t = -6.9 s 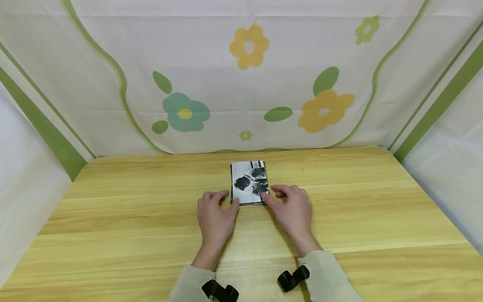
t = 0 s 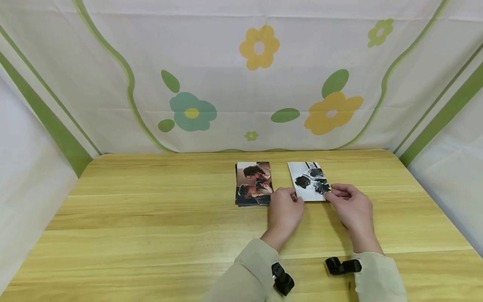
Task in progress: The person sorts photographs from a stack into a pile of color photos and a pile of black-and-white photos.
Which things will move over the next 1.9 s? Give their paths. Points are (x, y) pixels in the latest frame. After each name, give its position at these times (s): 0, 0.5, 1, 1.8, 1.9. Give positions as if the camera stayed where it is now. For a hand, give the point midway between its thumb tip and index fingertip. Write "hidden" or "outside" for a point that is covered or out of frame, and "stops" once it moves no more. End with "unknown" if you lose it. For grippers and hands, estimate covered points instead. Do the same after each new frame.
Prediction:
left hand: (301, 197) (301, 208) (304, 209) (286, 200) (272, 200)
right hand: (330, 191) (330, 193) (331, 195) (322, 183) (313, 182)

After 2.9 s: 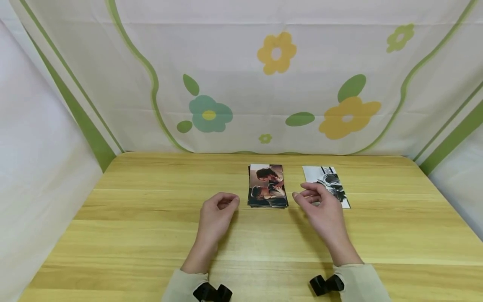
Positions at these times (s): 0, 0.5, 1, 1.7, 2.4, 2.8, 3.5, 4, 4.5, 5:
reddish color photo of a couple: (268, 185) (268, 185) (268, 185) (267, 184) (267, 184) (266, 184) (265, 183) (264, 181) (261, 177) (245, 177)
left hand: (238, 201) (246, 203) (248, 201) (250, 200) (250, 199) (249, 198) (248, 197) (246, 196) (243, 191) (225, 192)
right hand: (298, 190) (287, 198) (285, 197) (282, 197) (281, 197) (280, 196) (279, 196) (277, 194) (275, 192) (260, 192)

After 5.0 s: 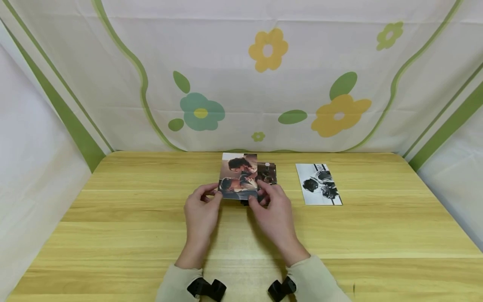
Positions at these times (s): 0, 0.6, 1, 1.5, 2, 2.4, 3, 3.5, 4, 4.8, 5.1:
reddish color photo of a couple: (239, 175) (200, 177) (196, 178) (196, 182) stops
left hand: (218, 191) (176, 192) (173, 193) (174, 195) (190, 189) (216, 188) (236, 195) (237, 196) (239, 197) (243, 196) (243, 197)
right hand: (254, 191) (212, 193) (208, 193) (202, 196) (228, 192) (266, 178) (291, 182) (285, 187) (282, 188) (275, 194) (275, 194)

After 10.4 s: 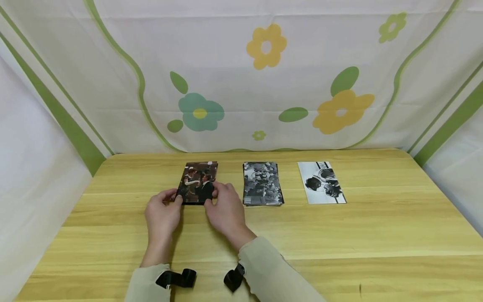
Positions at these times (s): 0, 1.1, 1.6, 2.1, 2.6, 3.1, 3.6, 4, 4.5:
left hand: (176, 195) (175, 196) (178, 191) (209, 194) (231, 201) (235, 203) (241, 205) (243, 202) (244, 199)
right hand: (209, 193) (207, 196) (215, 195) (254, 191) (283, 194) (289, 193) (287, 195) (283, 194) (279, 195)

